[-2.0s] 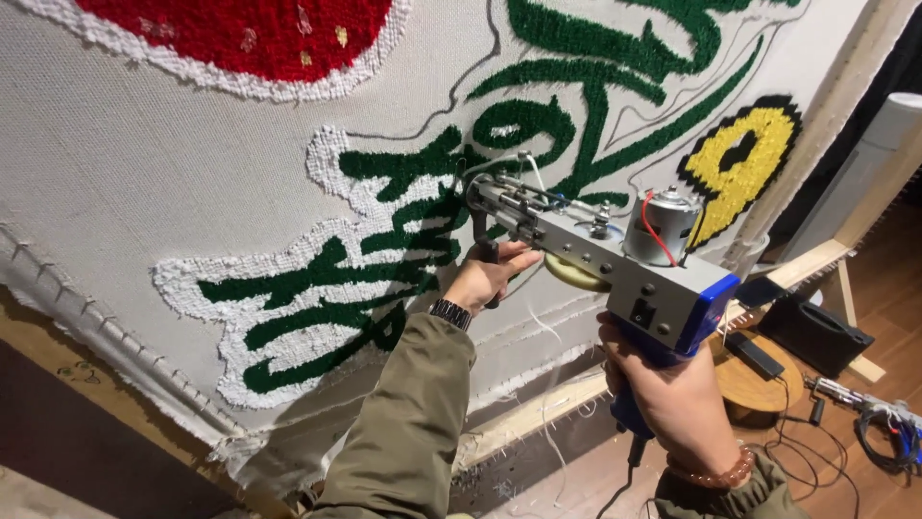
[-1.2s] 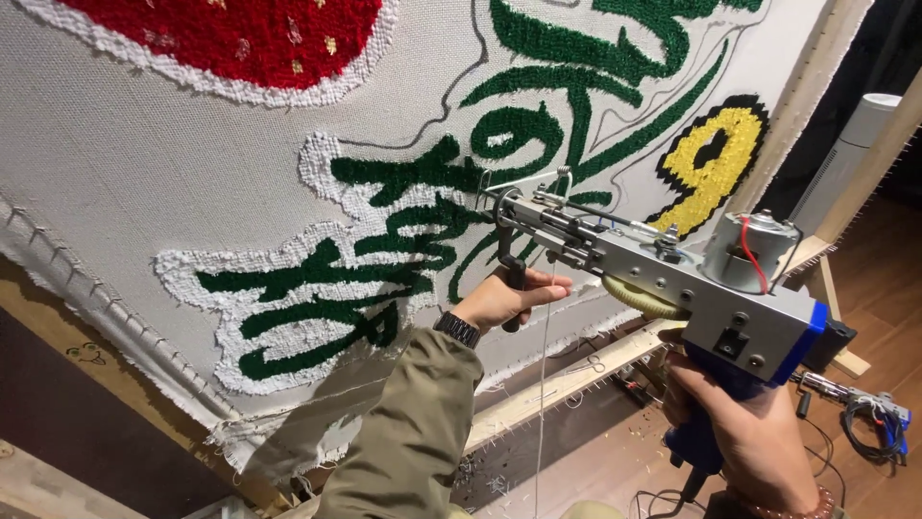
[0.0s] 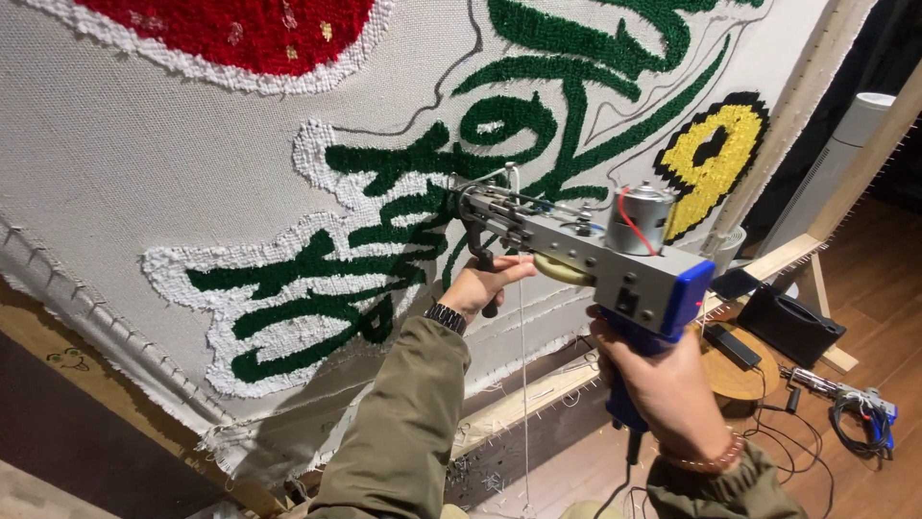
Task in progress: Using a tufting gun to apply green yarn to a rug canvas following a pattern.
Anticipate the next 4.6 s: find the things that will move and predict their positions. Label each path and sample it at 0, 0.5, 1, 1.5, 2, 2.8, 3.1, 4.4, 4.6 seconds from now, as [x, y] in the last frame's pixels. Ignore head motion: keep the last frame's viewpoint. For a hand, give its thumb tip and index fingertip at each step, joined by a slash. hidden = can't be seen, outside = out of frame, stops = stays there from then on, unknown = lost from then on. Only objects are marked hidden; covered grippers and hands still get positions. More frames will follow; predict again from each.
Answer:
silver and blue tufting gun: [612, 267] [602, 262] [608, 260] [666, 295] [707, 308] [656, 288] [618, 268] [648, 278] [676, 295]
white yarn strand: [523, 360] [512, 350] [541, 330] [546, 364] [558, 375] [536, 369] [531, 356] [542, 351] [573, 358]
left hand: [531, 268]/[535, 265] [523, 257]/[526, 251] [524, 247]/[527, 239] [550, 269]/[547, 282] [572, 291]/[572, 290] [550, 290]/[554, 286] [538, 268]/[540, 262] [546, 265]/[546, 264] [559, 277]/[554, 281]
right hand: [602, 339]/[604, 328] [585, 328]/[585, 317] [587, 315]/[586, 314] [643, 353]/[648, 350] [681, 372]/[690, 363] [635, 353]/[643, 356] [605, 331]/[606, 315] [623, 336]/[630, 331] [647, 352]/[652, 350]

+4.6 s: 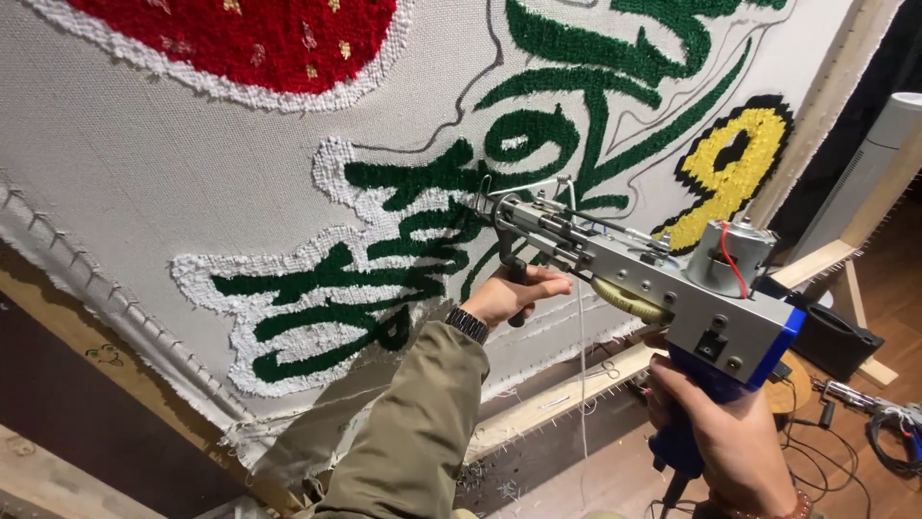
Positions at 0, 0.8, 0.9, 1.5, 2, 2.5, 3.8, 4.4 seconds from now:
silver and blue tufting gun: [687, 306] [763, 331] [761, 331] [713, 331] [684, 307] [652, 288] [626, 261] [721, 296]
white yarn strand: [582, 368] [591, 387] [593, 388] [575, 400] [560, 388] [551, 374] [569, 335] [587, 370]
left hand: [568, 285]/[563, 289] [607, 313]/[602, 313] [607, 318]/[611, 307] [582, 327]/[578, 327] [572, 309]/[563, 315] [560, 292]/[564, 285] [547, 249]/[550, 245] [589, 283]/[595, 279]
right hand: [654, 363]/[661, 361] [730, 397]/[731, 387] [726, 399]/[733, 398] [686, 398]/[692, 401] [660, 373]/[661, 366] [629, 352]/[637, 356] [605, 318]/[612, 302] [693, 366]/[700, 363]

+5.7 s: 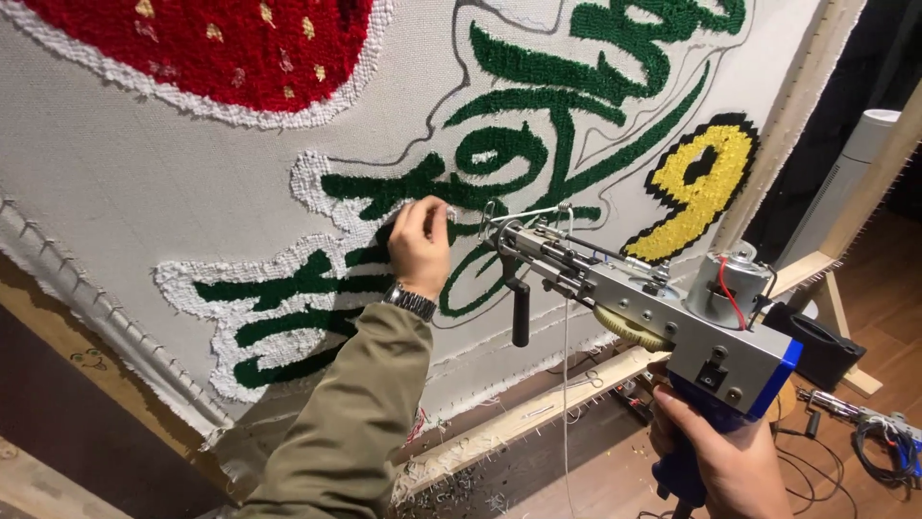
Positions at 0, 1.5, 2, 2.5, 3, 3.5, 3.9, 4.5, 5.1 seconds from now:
silver and blue tufting gun: [684, 329] [659, 319] [667, 332] [662, 318] [631, 297] [594, 282] [616, 291] [649, 313] [619, 297]
white yarn strand: [565, 382] [557, 387] [546, 400] [548, 393] [540, 382] [528, 371] [524, 366] [540, 381] [536, 374]
left hand: [442, 207]/[445, 208] [548, 306]/[550, 308] [554, 335]/[553, 339] [553, 311]/[556, 306] [540, 294]/[543, 291] [525, 274]/[526, 274] [533, 278]/[530, 281] [546, 290]/[538, 295] [534, 281]/[530, 283]
right hand: [657, 389]/[665, 394] [638, 384]/[642, 377] [645, 395]/[649, 398] [634, 381]/[641, 377] [613, 363]/[618, 367] [572, 343]/[578, 332] [594, 353]/[604, 345] [623, 364]/[630, 364] [596, 358]/[610, 350]

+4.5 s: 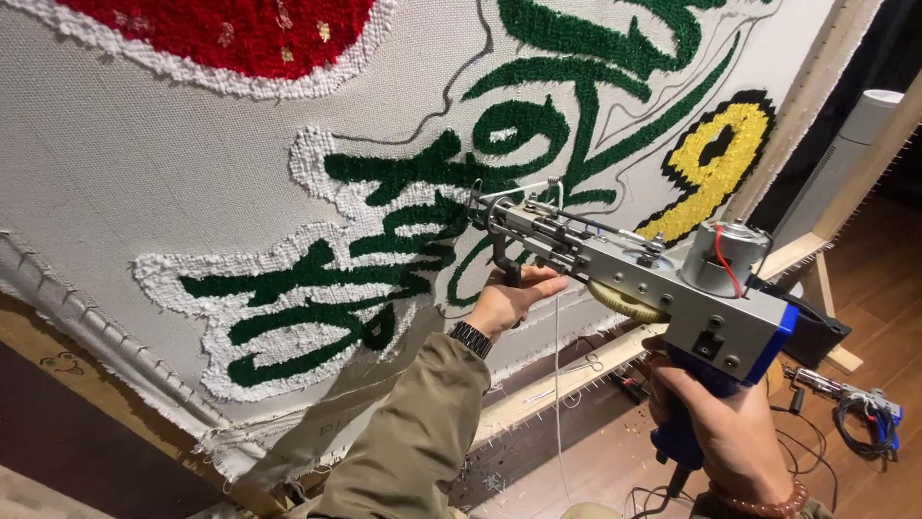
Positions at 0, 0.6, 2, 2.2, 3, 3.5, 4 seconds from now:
silver and blue tufting gun: [681, 306] [646, 288] [677, 299] [711, 323] [601, 388] [528, 414] [490, 427]
white yarn strand: [558, 375] [551, 367] [568, 368] [578, 386] [518, 452] [459, 482] [461, 492]
left hand: [564, 279]/[555, 284] [550, 269]/[544, 270] [567, 279]/[570, 285] [583, 300]/[587, 299] [501, 390]/[505, 373] [441, 429]/[440, 458] [392, 457]/[416, 489]
right hand: [658, 363]/[664, 361] [628, 356]/[640, 345] [657, 366]/[665, 356] [687, 390]/[693, 392] [627, 443]/[619, 429] [579, 390]/[555, 386] outside

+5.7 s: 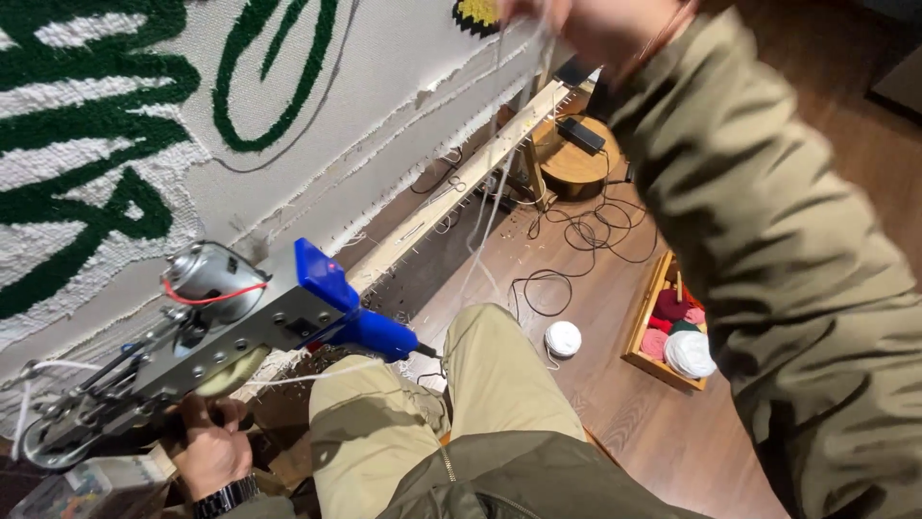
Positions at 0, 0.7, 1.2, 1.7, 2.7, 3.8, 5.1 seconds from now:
silver and blue tufting gun: [230, 339] [354, 300] [413, 288] [422, 275] [479, 99] [398, 61] [388, 60]
white yarn strand: [478, 238] [316, 372] [348, 365] [350, 377] [332, 252] [309, 231] [320, 210]
left hand: [186, 401]/[207, 427] [246, 364]/[253, 382] [290, 343]/[282, 345] [314, 349]/[298, 329] [307, 125]/[294, 96] [272, 87]/[253, 60] [253, 44]/[249, 37]
right hand: [512, 55]/[497, 42] [411, 339]/[396, 290] [433, 328]/[459, 342] [446, 316]/[467, 333] [470, 205]/[460, 175] [369, 162]/[377, 139] [364, 141]/[373, 123]

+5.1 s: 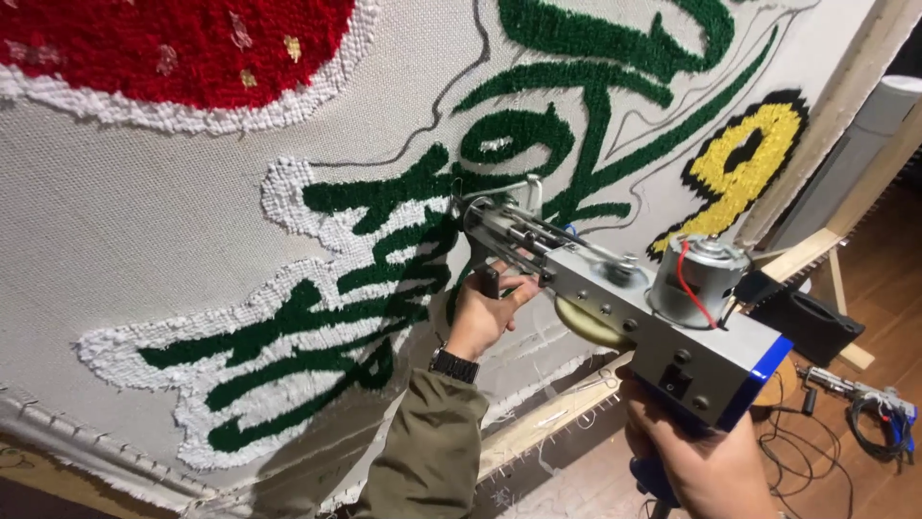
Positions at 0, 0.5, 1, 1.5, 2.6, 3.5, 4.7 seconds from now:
silver and blue tufting gun: [648, 329] [699, 332] [827, 376] [827, 359] [748, 355] [674, 331] [638, 306]
white yarn strand: [542, 418] [548, 410] [613, 453] [657, 468] [592, 446] [569, 430] [568, 373]
left hand: [531, 285]/[521, 272] [553, 305]/[547, 287] [633, 329]/[634, 333] [651, 329]/[645, 342] [594, 331]/[594, 338] [570, 307]/[561, 307] [547, 273]/[536, 262]
right hand: [633, 404]/[635, 383] [686, 413]/[678, 405] [814, 473]/[814, 454] [861, 489]/[842, 458] [748, 450]/[760, 457] [676, 421]/[675, 410] [636, 389]/[653, 359]

